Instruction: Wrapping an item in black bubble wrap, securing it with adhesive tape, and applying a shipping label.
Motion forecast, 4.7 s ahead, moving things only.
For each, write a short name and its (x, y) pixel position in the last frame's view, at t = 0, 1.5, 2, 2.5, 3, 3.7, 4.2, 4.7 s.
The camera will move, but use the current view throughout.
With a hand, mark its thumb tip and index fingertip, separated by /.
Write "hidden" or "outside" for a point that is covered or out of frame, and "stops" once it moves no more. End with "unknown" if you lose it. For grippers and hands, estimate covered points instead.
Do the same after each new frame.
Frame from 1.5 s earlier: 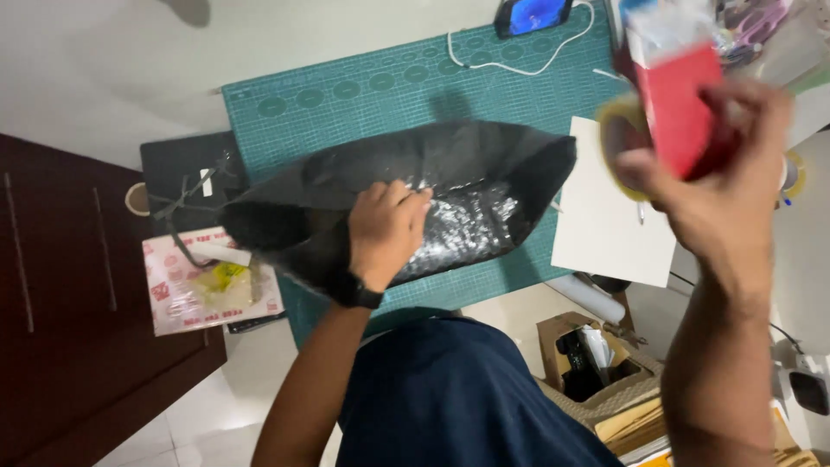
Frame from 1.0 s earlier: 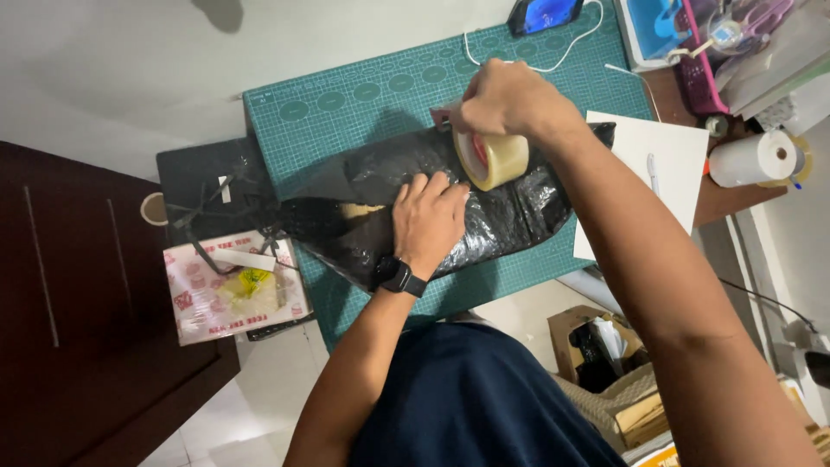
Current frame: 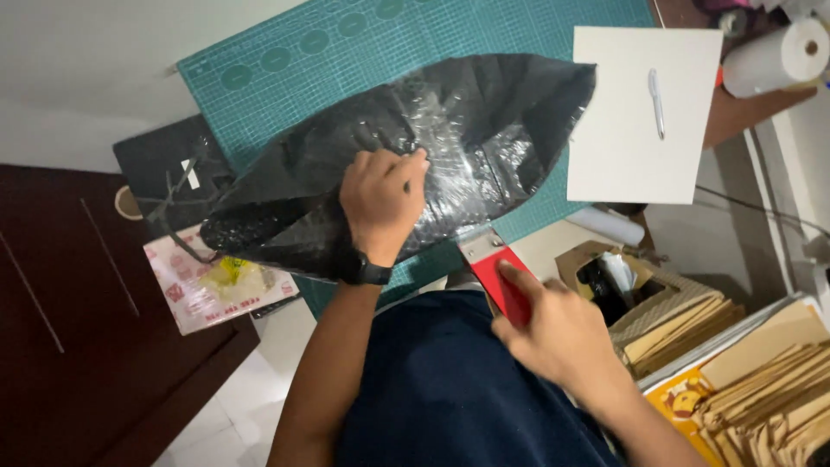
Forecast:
black bubble-wrapped package: (409, 169) (391, 156) (386, 156) (379, 157) (380, 158) (381, 164) (395, 159) (384, 166)
red tape dispenser with clear tape: (501, 279) (611, 140) (611, 140) (611, 140) (611, 140) (611, 140) (614, 141) (592, 26)
left hand: (419, 156)/(419, 163) (489, 108)/(474, 62) (456, 101)/(448, 80) (442, 98)/(454, 90) (468, 113)/(459, 102) (475, 158)/(471, 112) (470, 233)/(472, 127) (460, 233)/(459, 131)
right hand: (500, 323)/(505, 271) (545, 56)/(519, 64) (452, 162)/(444, 147) (485, 138)/(479, 123) (488, 150)/(474, 137) (424, 44)/(421, 37) (587, 164)/(617, 129) (586, 70)/(608, 3)

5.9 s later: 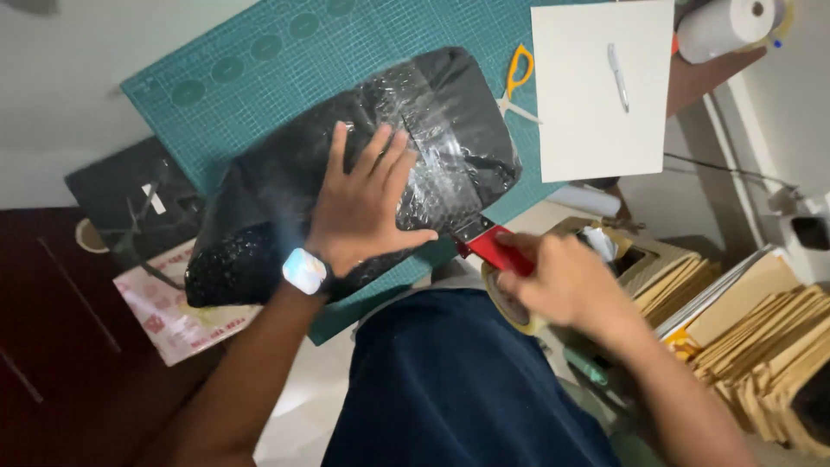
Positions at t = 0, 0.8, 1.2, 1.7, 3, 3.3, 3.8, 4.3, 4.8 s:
black bubble-wrapped package: (357, 182) (371, 166) (371, 166) (391, 175) (404, 170) (367, 168) (378, 185) (349, 180) (341, 183)
red tape dispenser with clear tape: (502, 262) (529, 270) (532, 277) (527, 239) (529, 238) (538, 251) (554, 219) (574, 140) (563, 154)
left hand: (435, 227)/(421, 152) (490, 214)/(491, 224) outside (439, 24)/(416, 7) (458, 29)/(454, 11) (411, 40)/(403, 6) (496, 52)/(456, 65) (449, 33)/(417, 58) (254, 143)/(253, 177)
right hand: (500, 274)/(497, 243) (535, 308)/(539, 266) (523, 313)/(539, 261) (531, 252)/(515, 224) (523, 279)/(542, 223) (543, 286)/(543, 235) (552, 224)/(544, 209) (550, 162)/(562, 132) (463, 170)/(465, 180)

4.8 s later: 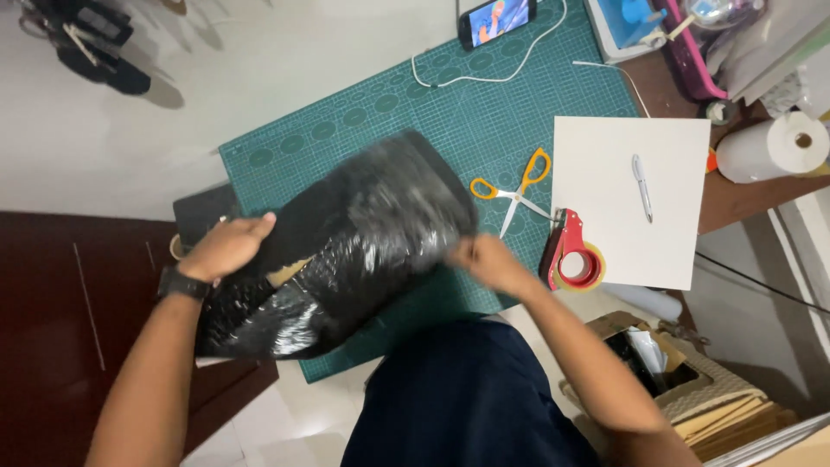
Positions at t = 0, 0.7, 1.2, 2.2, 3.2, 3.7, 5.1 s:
black bubble-wrapped package: (344, 246) (361, 229) (356, 223) (355, 192) (363, 198) (369, 197) (307, 250)
red tape dispenser with clear tape: (572, 256) (572, 256) (572, 256) (572, 256) (572, 256) (572, 256) (256, 223)
left hand: (273, 209)/(274, 231) (331, 354)/(339, 310) (330, 280)/(322, 272) (316, 258)/(311, 261) (328, 245)/(304, 227) (345, 249)/(306, 229) (365, 272)/(303, 252)
right hand: (446, 255)/(451, 264) (402, 365)/(384, 318) (386, 284)/(395, 268) (385, 252)/(395, 249) (379, 249)/(373, 240) (387, 249)/(375, 237) (243, 251)/(240, 208)

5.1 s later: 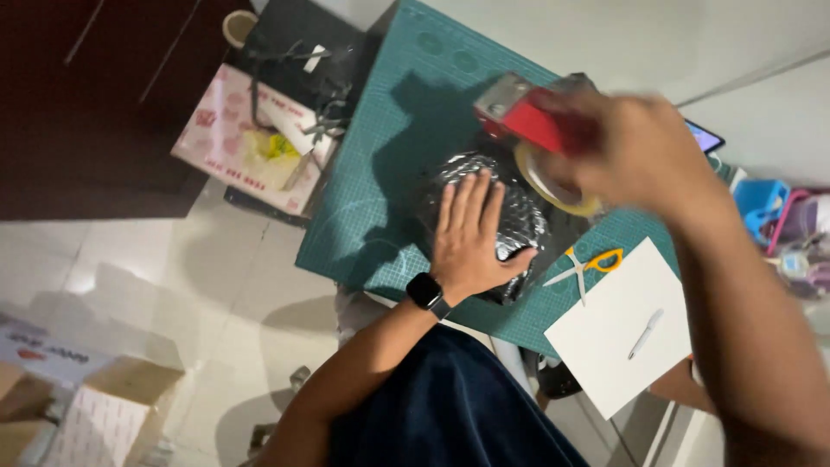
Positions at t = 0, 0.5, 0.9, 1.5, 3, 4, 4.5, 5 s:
black bubble-wrapped package: (519, 188) (533, 201) (559, 203) (572, 196) (578, 175) (542, 192) (533, 175) (533, 175)
red tape dispenser with clear tape: (545, 136) (548, 190) (614, 327) (604, 316) (559, 322) (592, 333) (612, 357) (582, 354)
left hand: (535, 247)/(499, 184) (548, 262)/(515, 202) (548, 269)/(527, 209) (548, 271)/(515, 208) (532, 263)/(526, 269) (495, 162)/(473, 149) (589, 317)/(575, 280) (499, 301)/(502, 308)
right hand: (539, 154)/(542, 110) (532, 178)/(530, 171) (623, 369)/(625, 305) (612, 337)/(601, 303) (562, 362)/(584, 321) (591, 332)/(580, 311) (624, 395)/(637, 361) (590, 392)/(610, 361)

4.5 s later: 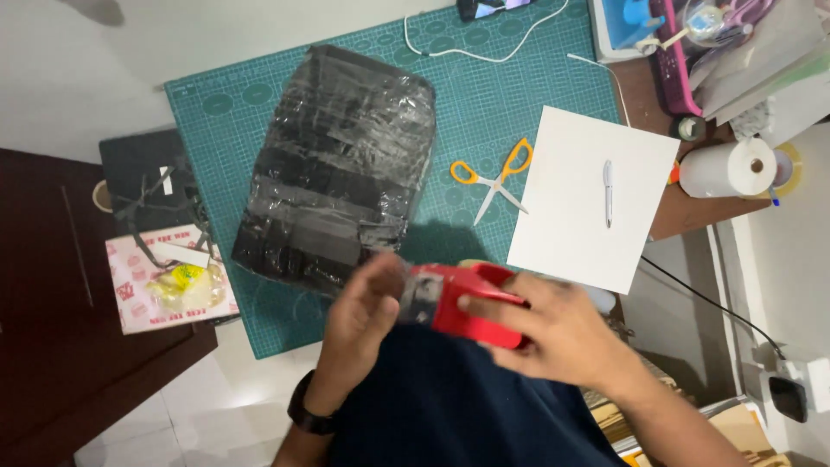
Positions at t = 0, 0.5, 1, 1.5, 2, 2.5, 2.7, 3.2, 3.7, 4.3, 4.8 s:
black bubble-wrapped package: (337, 169) (337, 169) (337, 169) (337, 169) (337, 169) (337, 169) (337, 169) (337, 169) (337, 169) (357, 168) (342, 169)
red tape dispenser with clear tape: (467, 302) (405, 331) (385, 335) (465, 291) (468, 285) (454, 294) (433, 297) (412, 277) (517, 245) (503, 233) (557, 186)
left hand: (390, 299)/(387, 259) (324, 330)/(346, 325) (302, 319)/(318, 316) (206, 204)/(217, 208) (213, 206)/(216, 191) (370, 291)/(361, 247) (365, 295)/(378, 274) (295, 248)/(344, 257) (201, 126)/(213, 137) (289, 138)/(271, 124) (260, 125)/(265, 138)
right hand: (484, 339)/(470, 302) (427, 368)/(405, 341) (407, 374)/(381, 345) (472, 341)/(450, 298) (458, 320)/(456, 283) (464, 331)/(456, 296) (455, 326)/(440, 296) (426, 295)/(412, 259) (520, 270)/(502, 221) (479, 227)/(463, 215) (540, 209)/(549, 181)

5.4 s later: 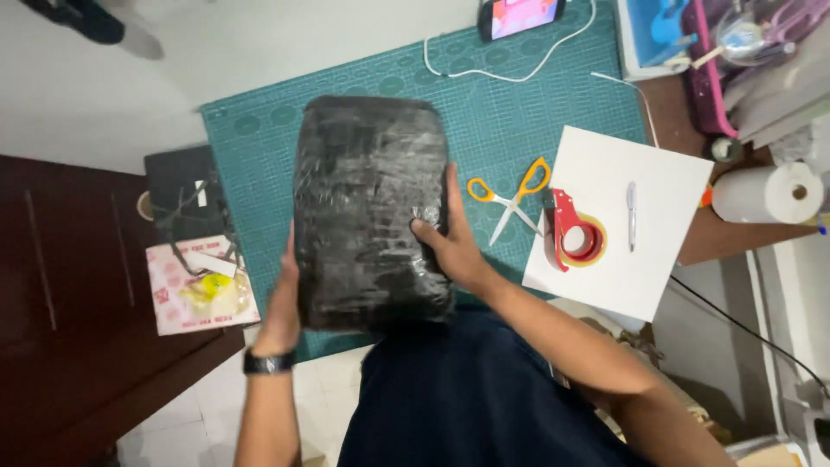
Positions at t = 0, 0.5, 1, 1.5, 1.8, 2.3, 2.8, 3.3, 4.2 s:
black bubble-wrapped package: (373, 214) (347, 211) (374, 200) (348, 131) (348, 141) (310, 157) (286, 162) (412, 159) (388, 97)
white marker pen: (632, 215) (632, 215) (632, 215) (632, 215) (637, 198) (633, 200) (691, 250) (652, 210) (602, 323)
left hand: (278, 248)/(285, 216) (248, 261)/(284, 230) (241, 253)/(300, 207) (290, 178)/(247, 147) (300, 204)/(264, 164) (232, 191)/(217, 154) (172, 204)/(166, 172) (344, 206)/(296, 179) (251, 258)/(250, 244)
right hand: (413, 218)/(451, 161) (444, 216)/(442, 196) (477, 151)/(439, 161) (498, 167)/(494, 150) (619, 215)/(621, 205) (633, 217)/(641, 208) (671, 254)/(683, 250) (629, 226)/(640, 221) (575, 332)/(583, 319)

